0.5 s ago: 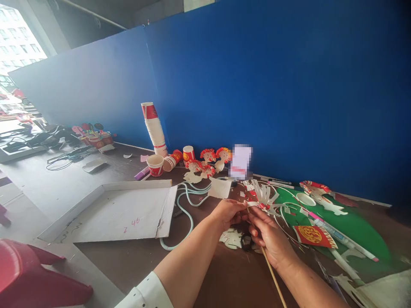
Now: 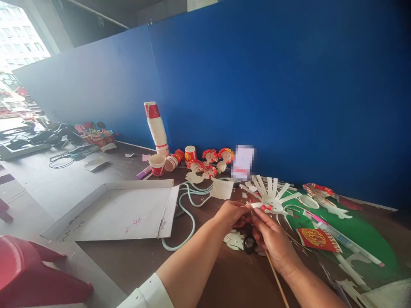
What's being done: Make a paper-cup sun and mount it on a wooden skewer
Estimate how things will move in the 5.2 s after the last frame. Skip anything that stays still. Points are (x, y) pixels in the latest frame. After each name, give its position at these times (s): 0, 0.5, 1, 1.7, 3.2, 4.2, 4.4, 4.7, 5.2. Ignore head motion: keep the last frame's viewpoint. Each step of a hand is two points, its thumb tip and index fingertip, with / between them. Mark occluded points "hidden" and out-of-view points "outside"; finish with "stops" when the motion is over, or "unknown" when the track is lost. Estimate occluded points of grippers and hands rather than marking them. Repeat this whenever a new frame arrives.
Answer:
white and red paper-cup sun: (268, 198) (273, 198) (270, 199) (269, 198) (260, 196) (261, 197) (263, 198) stops
right hand: (251, 215)/(249, 206) (250, 215)/(249, 205) (250, 215)/(249, 203) (250, 215)/(249, 204) (251, 214)/(246, 216) (252, 215)/(246, 216) (250, 215)/(246, 216) (250, 215)/(247, 217) (250, 214)/(248, 214)

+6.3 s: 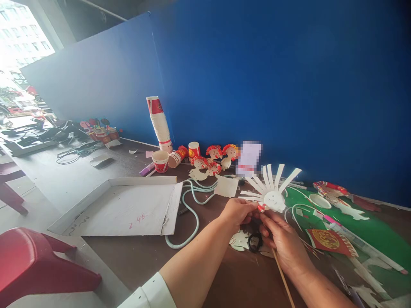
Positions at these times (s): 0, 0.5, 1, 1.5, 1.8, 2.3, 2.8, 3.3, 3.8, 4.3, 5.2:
wooden skewer: (278, 264) (278, 262) (276, 262) (275, 258) (276, 258) (274, 256) (273, 258) (276, 257) (279, 255) (272, 252) (278, 255)
left hand: (264, 201)/(259, 209) (262, 203)/(263, 207) (258, 205)/(260, 209) (261, 202)/(260, 207) (262, 201)/(259, 206) (261, 203)/(257, 204) (261, 204)/(257, 207) (258, 194)/(259, 207) (245, 189)/(249, 201) (242, 195)/(244, 197) (253, 201)/(254, 202)
right hand: (259, 213)/(257, 213) (259, 214)/(255, 218) (258, 214)/(255, 215) (259, 211)/(257, 217) (259, 211)/(257, 219) (258, 213)/(254, 220) (255, 214)/(253, 219) (259, 213)/(258, 211) (264, 212)/(264, 205) (259, 215)/(257, 207) (258, 212)/(257, 206)

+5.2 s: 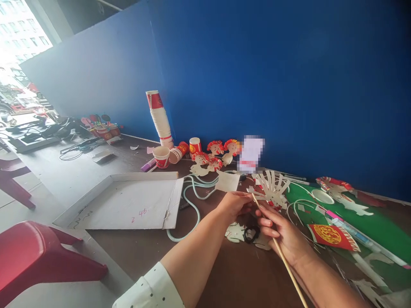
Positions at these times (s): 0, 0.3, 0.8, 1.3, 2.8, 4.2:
white and red paper-cup sun: (272, 191) (274, 189) (283, 191) stops

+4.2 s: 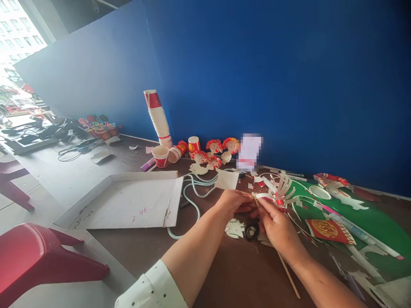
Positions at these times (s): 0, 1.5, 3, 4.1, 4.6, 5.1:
wooden skewer: (276, 246) (276, 251) (280, 250) (276, 256) (274, 254) (276, 251)

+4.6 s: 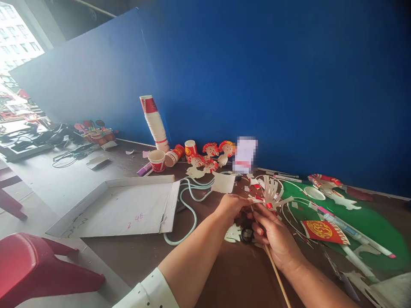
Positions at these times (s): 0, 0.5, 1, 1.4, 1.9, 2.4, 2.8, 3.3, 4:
wooden skewer: (270, 257) (271, 254) (272, 254) (271, 254) (270, 257) (265, 250) stops

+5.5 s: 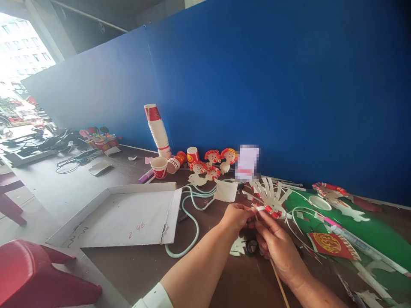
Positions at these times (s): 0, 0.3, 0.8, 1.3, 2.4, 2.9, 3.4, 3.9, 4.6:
right hand: (254, 219)/(254, 208) (255, 219)/(253, 208) (258, 219)/(255, 207) (258, 218)/(256, 208) (255, 219)/(251, 213) (255, 218)/(251, 218) (255, 218)/(250, 217) (254, 218)/(250, 214) unknown

